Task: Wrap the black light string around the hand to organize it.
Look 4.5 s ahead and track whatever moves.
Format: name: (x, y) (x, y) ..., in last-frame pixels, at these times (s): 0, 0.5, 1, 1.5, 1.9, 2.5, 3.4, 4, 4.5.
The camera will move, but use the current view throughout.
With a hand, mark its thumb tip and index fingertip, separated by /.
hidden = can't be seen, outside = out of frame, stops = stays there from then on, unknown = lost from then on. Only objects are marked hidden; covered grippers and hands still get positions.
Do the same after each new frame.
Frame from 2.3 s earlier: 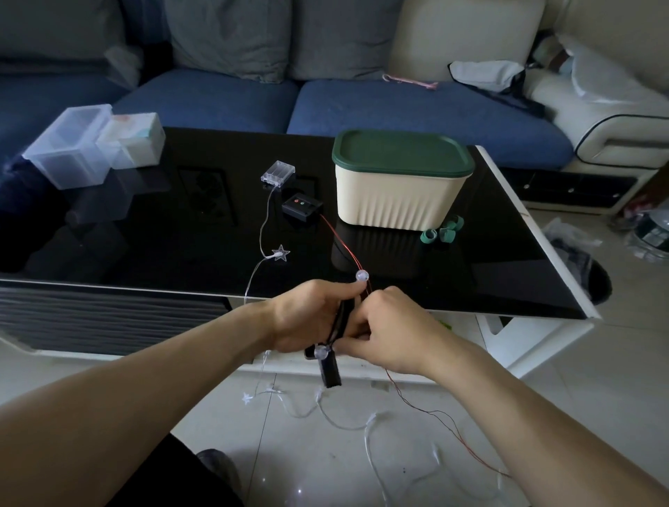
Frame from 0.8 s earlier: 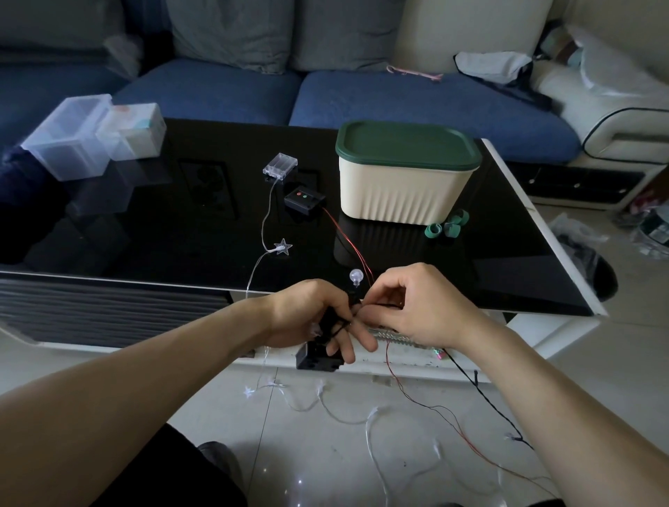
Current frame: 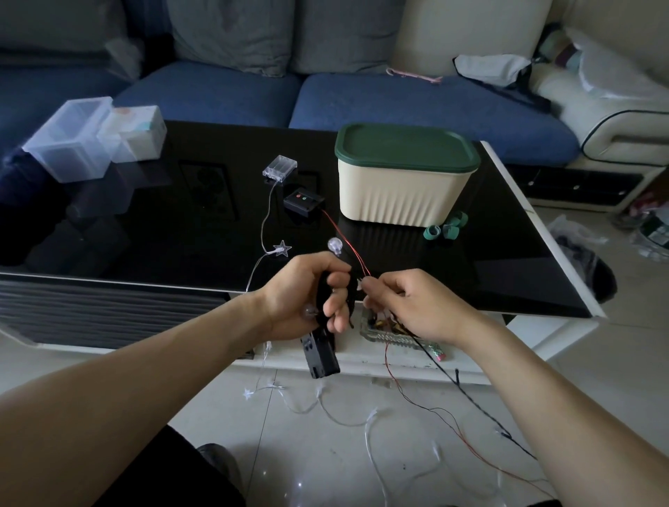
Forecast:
black light string with globe bulbs: (323, 303) (299, 272) (319, 280) (343, 317) (338, 334) (337, 331) (322, 292) (333, 286) (332, 295)
left hand: (346, 270)/(329, 286) (313, 239)/(300, 254) (340, 248)/(356, 253) (370, 302)/(374, 326) (373, 307)/(362, 349) (377, 318)/(370, 331) (344, 258)/(340, 274) (345, 252)/(364, 269) (351, 265)/(357, 285)
right hand: (361, 278)/(366, 310) (377, 289)/(390, 324) (343, 304)/(364, 335) (346, 312)/(358, 335) (359, 360)/(374, 341) (397, 310)/(402, 323) (374, 279)/(378, 296) (359, 312)/(367, 334) (346, 319)/(342, 340)

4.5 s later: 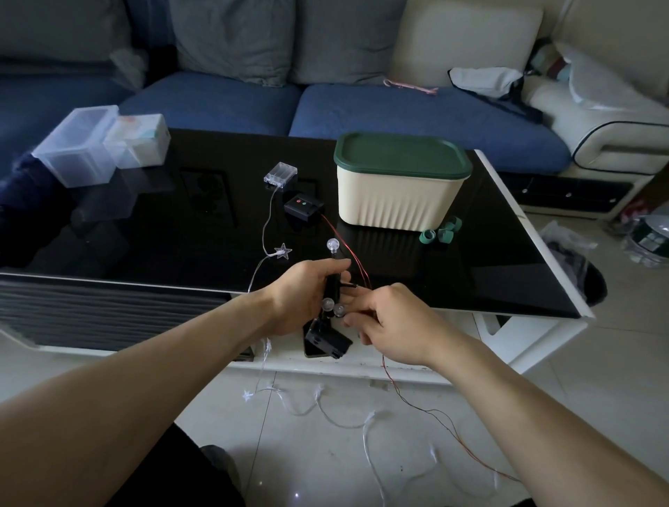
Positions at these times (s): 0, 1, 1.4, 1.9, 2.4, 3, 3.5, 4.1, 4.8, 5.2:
black light string with globe bulbs: (331, 294) (309, 322) (309, 321) (305, 291) (277, 260) (312, 310) (304, 303) (299, 292) (273, 255) (266, 248)
left hand: (350, 265)/(355, 284) (351, 315)/(339, 342) (342, 308)/(357, 326) (330, 275)/(350, 267) (288, 227)/(299, 233) (339, 281)/(341, 316) (336, 279)/(318, 325) (328, 260)/(317, 280) (283, 216)/(281, 232) (272, 227)/(286, 226)
right hand: (345, 316)/(340, 336) (342, 316)/(352, 307) (343, 291)/(365, 313) (358, 288)/(372, 315) (365, 314)/(362, 332) (337, 300)/(333, 321) (329, 292)/(332, 298) (357, 293)/(367, 312) (322, 271)/(323, 295) (331, 304)/(330, 307)

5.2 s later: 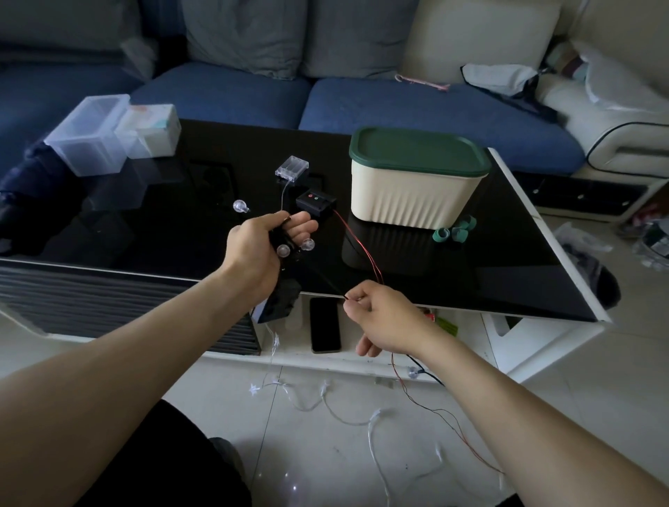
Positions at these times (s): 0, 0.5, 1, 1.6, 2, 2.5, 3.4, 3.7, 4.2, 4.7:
black light string with globe bulbs: (281, 243) (299, 278) (298, 283) (380, 343) (462, 341) (469, 299) (402, 300) (387, 310) (352, 289) (326, 282)
left hand: (288, 221)/(302, 221) (316, 244)/(324, 258) (319, 266)/(334, 270) (422, 331)/(418, 370) (489, 315)/(475, 329) (495, 270)/(497, 291) (422, 260)/(423, 282) (410, 268)/(409, 289) (383, 265)/(379, 283) (342, 258)/(354, 272)
right hand: (346, 301)/(344, 304) (327, 296)/(324, 314) (341, 343)/(349, 347) (396, 343)/(422, 332) (548, 393)/(557, 387) (571, 437)/(573, 425) (556, 333)/(569, 389) (511, 308)/(514, 348) (485, 339)/(497, 357) (395, 351)/(414, 365)

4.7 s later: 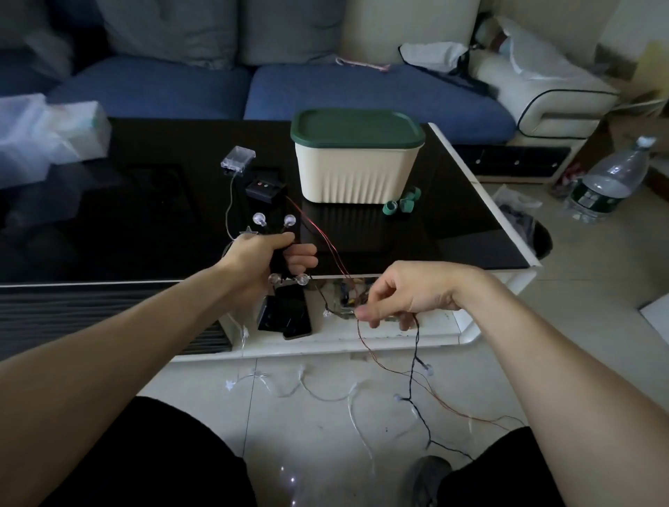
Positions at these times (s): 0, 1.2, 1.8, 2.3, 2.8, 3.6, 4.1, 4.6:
black light string with globe bulbs: (279, 262) (282, 264) (284, 268) (299, 298) (310, 309) (291, 268) (295, 275) (287, 255)
left hand: (294, 238)/(306, 250) (297, 256)/(300, 243) (310, 246)/(317, 242) (324, 293)/(326, 297) (342, 293)/(327, 322) (308, 240)/(299, 255) (316, 246)/(309, 267) (288, 207)/(288, 234)
right hand: (350, 315)/(370, 326) (337, 263)/(335, 278) (310, 287)/(313, 306) (304, 316)/(318, 310) (336, 301)/(349, 293) (337, 258)/(343, 280) (338, 250)/(341, 264) (317, 264)/(325, 303)

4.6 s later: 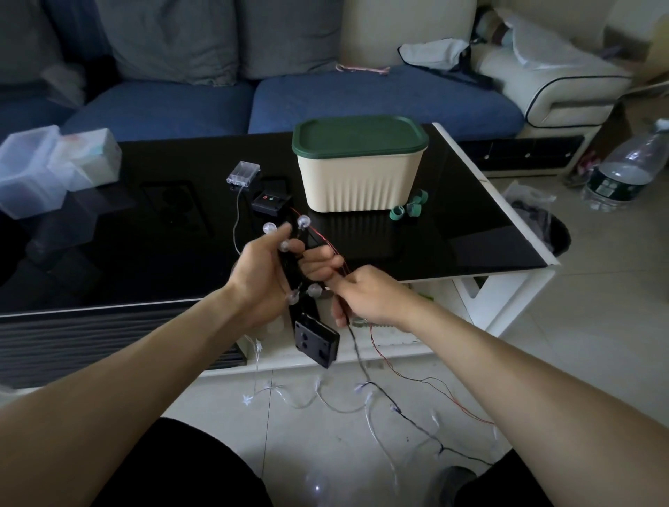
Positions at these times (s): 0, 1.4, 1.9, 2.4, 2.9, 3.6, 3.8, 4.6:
black light string with globe bulbs: (293, 271) (321, 317) (299, 281) (276, 265) (310, 302) (316, 311) (315, 307) (297, 287)
left hand: (291, 223)/(292, 250) (355, 304)/(311, 334) (308, 237)/(321, 260) (295, 240)/(304, 249) (328, 273)/(337, 295) (347, 289)/(325, 322) (344, 285)/(317, 309) (325, 267)/(328, 265)
right hand: (324, 278)/(334, 317) (354, 291)/(366, 285) (336, 296)/(342, 308) (331, 293)/(324, 299) (326, 306)/(320, 306) (345, 305)/(361, 307) (344, 289)/(360, 310) (322, 318)/(331, 338)

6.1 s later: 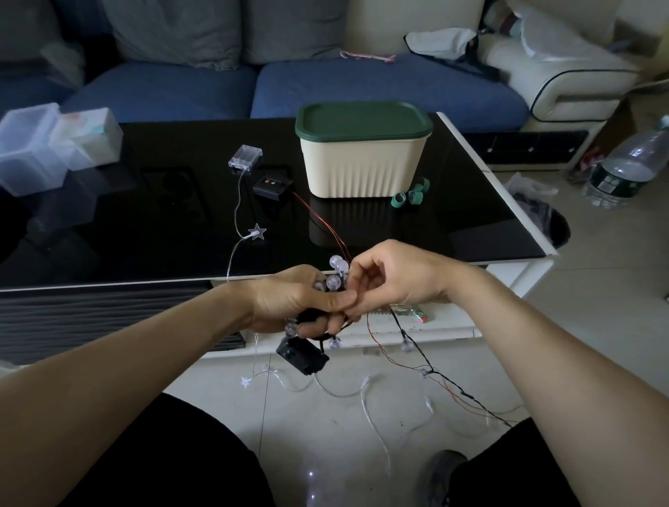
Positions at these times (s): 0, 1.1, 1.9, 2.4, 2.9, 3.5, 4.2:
black light string with globe bulbs: (316, 312) (296, 257) (316, 291) (311, 302) (318, 304) (300, 260) (275, 251)
left hand: (357, 299)/(340, 330) (319, 231)/(329, 239) (342, 277)/(348, 294) (357, 275)/(335, 311) (346, 289)/(346, 313) (308, 243)/(309, 251) (288, 215)/(292, 227)
right hand: (348, 315)/(350, 299) (347, 250)/(357, 288) (325, 310)/(333, 313) (330, 302)/(344, 291) (343, 296)/(351, 300) (350, 262)/(352, 277) (311, 299)/(323, 311)

